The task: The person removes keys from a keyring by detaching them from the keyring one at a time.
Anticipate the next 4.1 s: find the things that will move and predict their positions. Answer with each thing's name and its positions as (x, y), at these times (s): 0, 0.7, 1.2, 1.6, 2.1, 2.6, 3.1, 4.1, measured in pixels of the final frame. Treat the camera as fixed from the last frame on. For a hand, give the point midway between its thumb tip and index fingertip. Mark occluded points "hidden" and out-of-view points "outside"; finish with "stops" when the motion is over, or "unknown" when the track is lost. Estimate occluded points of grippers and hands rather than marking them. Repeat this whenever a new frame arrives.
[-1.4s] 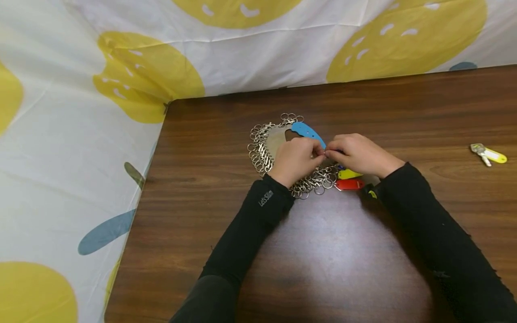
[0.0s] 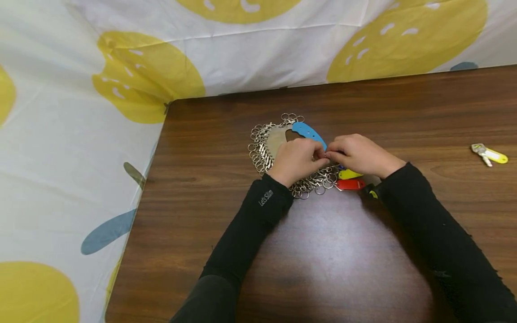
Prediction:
right hand: (318, 159) (318, 159) (318, 160) (319, 161) (318, 161) (319, 163) (318, 163) (326, 151)

